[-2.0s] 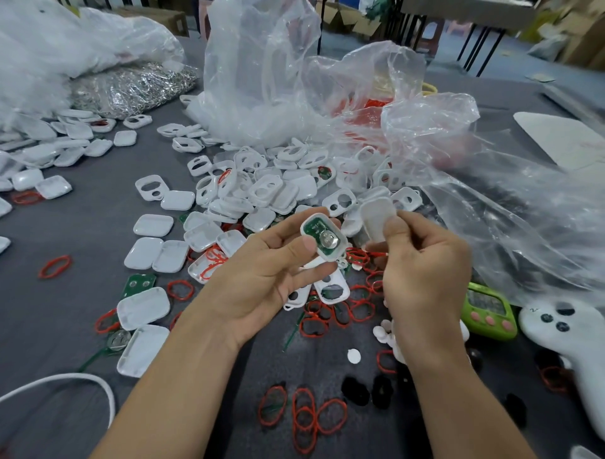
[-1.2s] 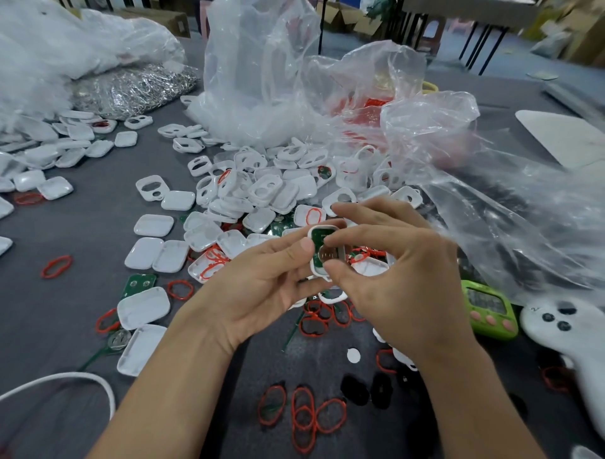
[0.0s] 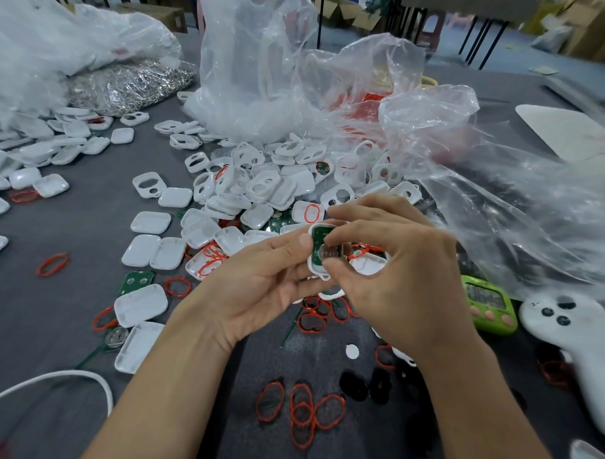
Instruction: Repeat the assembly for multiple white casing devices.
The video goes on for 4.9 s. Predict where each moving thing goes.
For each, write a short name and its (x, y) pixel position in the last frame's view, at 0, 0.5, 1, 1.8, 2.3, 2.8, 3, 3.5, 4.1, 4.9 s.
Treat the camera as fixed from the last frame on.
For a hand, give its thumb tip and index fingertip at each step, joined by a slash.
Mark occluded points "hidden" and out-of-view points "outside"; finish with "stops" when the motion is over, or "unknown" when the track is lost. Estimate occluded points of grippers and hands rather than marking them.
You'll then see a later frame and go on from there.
white front casing with red-rimmed black lens: (320, 251) (322, 247) (319, 238) (316, 235) (323, 246) (325, 253) (324, 252) (318, 243) (319, 247) (326, 251)
green circuit board with coin battery: (323, 245) (322, 243) (318, 234) (314, 232) (321, 242) (333, 265) hidden hidden hidden hidden
white back cover: (368, 264) (368, 264) (368, 264) (365, 255) (346, 246) (327, 246) (323, 245) (322, 242) (325, 245) (334, 248)
left hand: (313, 239)/(341, 235) (319, 234)/(340, 226) (312, 239)/(331, 211) (303, 233)/(326, 212) (328, 259)/(337, 221) (325, 278)/(332, 230) (320, 271)/(330, 228) (320, 272)/(329, 225) (322, 274)/(332, 225) (334, 274)/(336, 226)
right hand: (327, 260)/(326, 245) (351, 229)/(353, 205) (385, 250)/(377, 250) (358, 248)/(361, 256) (360, 239)/(350, 235) (337, 227)/(335, 221) (333, 226)/(334, 226) (325, 262)/(321, 221) (330, 267)/(328, 221) (330, 268)/(334, 222)

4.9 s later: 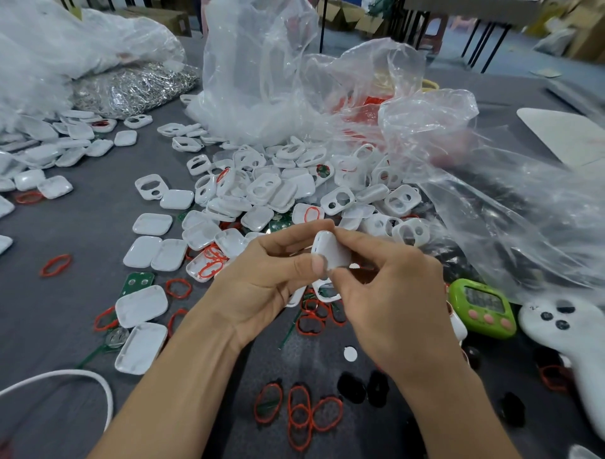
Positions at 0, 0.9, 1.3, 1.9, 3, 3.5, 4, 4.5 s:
white front casing with red-rimmed black lens: (325, 254) (333, 255) (326, 260) (332, 256) (332, 247) (328, 255) (334, 243) (343, 247)
white back cover: (332, 252) (336, 253) (330, 258) (335, 253) (338, 243) (331, 250) (336, 247) (345, 253)
left hand: (333, 277)/(335, 229) (326, 259)/(337, 229) (315, 265)/(332, 239) (325, 255)/(336, 239) (340, 246)/(337, 221) (335, 248)/(337, 227) (336, 249)/(342, 223) (319, 261)/(334, 260)
right hand: (329, 270)/(333, 225) (335, 266)/(341, 233) (327, 274)/(332, 238) (338, 265)/(343, 254) (342, 251)/(340, 236) (336, 250)/(336, 239) (349, 250)/(353, 236) (343, 260)/(354, 242)

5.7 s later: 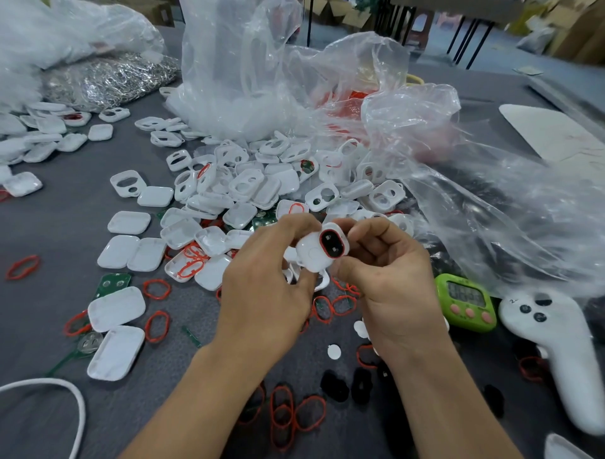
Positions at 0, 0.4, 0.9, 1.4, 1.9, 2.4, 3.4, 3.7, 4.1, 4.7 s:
white front casing with red-rimmed black lens: (322, 247) (321, 249) (319, 244) (320, 253) (314, 250) (318, 254) (325, 243) (319, 244) (317, 235) (303, 248)
green circuit board with coin battery: hidden hidden hidden hidden hidden hidden hidden (327, 243) (341, 232) (343, 242)
white back cover: hidden hidden (322, 248) (322, 258) (318, 255) (321, 254) (331, 243) (334, 244) (348, 231) (346, 247)
left hand: (315, 263)/(319, 228) (326, 261)/(321, 229) (324, 245)/(335, 252) (326, 259)/(341, 245) (320, 249)/(342, 241) (318, 279)/(342, 223) (329, 276)/(332, 239) (329, 280)/(325, 245) (327, 255)/(317, 229) (304, 238)/(299, 239)
right hand: (323, 267)/(348, 241) (327, 258)/(332, 222) (333, 244)/(330, 232) (332, 251)/(334, 239) (330, 241)/(333, 231) (330, 248)/(329, 230) (316, 266)/(329, 233) (315, 267)/(327, 228) (322, 248)/(342, 218) (365, 239)/(338, 226)

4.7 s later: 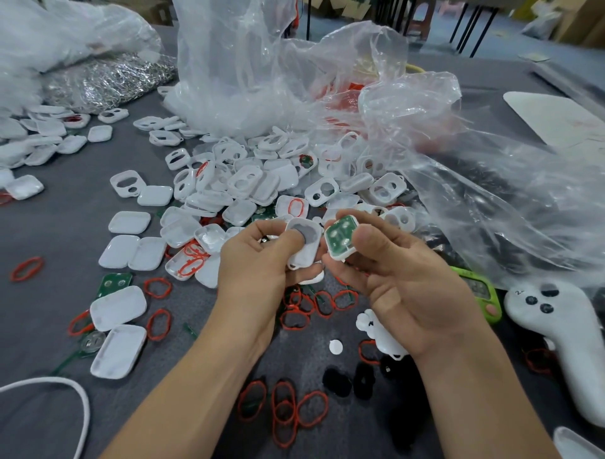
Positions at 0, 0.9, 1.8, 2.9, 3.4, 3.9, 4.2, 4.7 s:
white front casing with red-rimmed black lens: (302, 243) (303, 262) (293, 242) (299, 243) (321, 266) (326, 273) stops
green circuit board with coin battery: (341, 236) (335, 248) (325, 271) (354, 240) (330, 260) (329, 268) stops
white back cover: (344, 241) (337, 252) (336, 271) (359, 267) stops
left hand: (303, 233)/(298, 234) (304, 253)/(318, 243) (294, 235)/(304, 227) (290, 224)/(310, 225) (287, 217)/(337, 243) (293, 220)/(346, 250) (295, 220)/(346, 251) (302, 224)/(349, 253)
right hand: (363, 233)/(336, 220) (341, 237)/(332, 226) (318, 301)/(322, 249) (365, 233)/(368, 235) (336, 238)/(331, 244) (331, 244)/(327, 254) (328, 245)/(326, 250) (323, 248)/(326, 247)

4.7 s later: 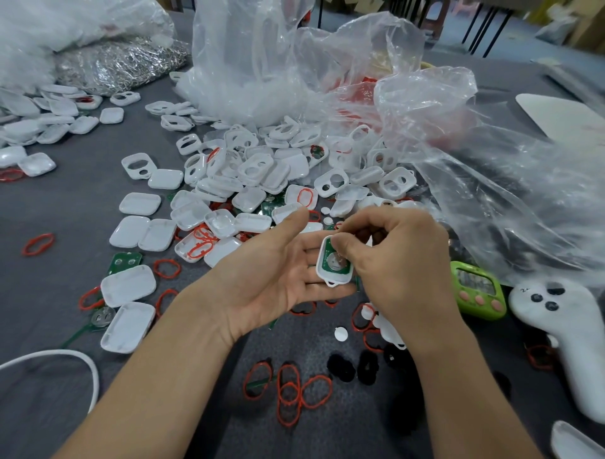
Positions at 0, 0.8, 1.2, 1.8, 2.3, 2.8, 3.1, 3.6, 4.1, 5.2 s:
white front casing with red-rimmed black lens: (335, 261) (328, 250) (327, 251) (327, 251) (327, 252) (313, 242) (309, 239) (313, 242) (321, 247) (331, 242)
green circuit board with coin battery: (336, 256) (328, 244) (327, 243) (328, 243) (329, 244) (312, 238) (308, 235) (311, 231) hidden hidden
white back cover: (371, 254) (371, 254) (371, 254) (371, 254) (371, 254) (371, 254) (366, 247) (334, 240) (322, 242) (336, 236)
left hand: (314, 211)/(358, 243) (329, 258)/(346, 230) (328, 254)/(348, 230) (326, 242)/(347, 231) (325, 258)/(351, 234) (316, 244)/(329, 222) (313, 241)/(325, 219) (321, 244)/(333, 222) (315, 232)/(335, 223) (339, 246)/(346, 219)
right hand: (333, 237)/(337, 235) (345, 246)/(343, 243) (337, 255)/(337, 253) (331, 253)/(334, 245) (333, 253)/(336, 249) (382, 240)/(377, 224) (372, 245)/(364, 230) (341, 237)/(345, 232) (331, 229)/(332, 226) (337, 227)/(343, 220)

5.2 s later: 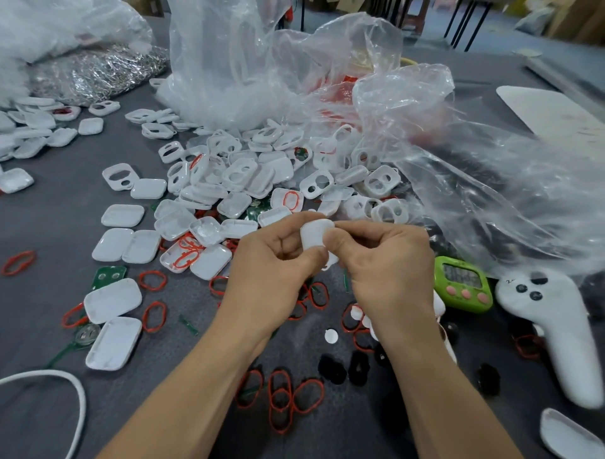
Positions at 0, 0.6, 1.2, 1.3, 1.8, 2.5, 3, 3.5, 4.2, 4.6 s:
white front casing with red-rimmed black lens: (318, 245) (311, 236) (320, 236) (321, 236) (320, 237) (319, 237) (325, 241) (326, 238) (320, 250) (333, 235)
white back cover: (319, 240) (311, 232) (323, 234) (323, 234) (323, 236) (321, 235) (326, 240) (328, 236) (322, 247) (336, 234)
left hand: (325, 248)/(331, 221) (321, 228)/(324, 210) (308, 231)/(318, 211) (310, 231)/(319, 210) (309, 235)/(314, 217) (316, 251)/(321, 213) (314, 254)/(330, 215) (313, 243)/(321, 229) (312, 240)/(312, 230) (320, 242)/(338, 210)
right hand: (322, 229)/(328, 223) (317, 237)/(324, 227) (338, 228)/(336, 218) (335, 229)/(333, 219) (312, 249)/(320, 233) (320, 247)/(326, 216) (312, 254)/(326, 224) (316, 250)/(325, 235) (318, 257)/(314, 226) (333, 237)/(327, 228)

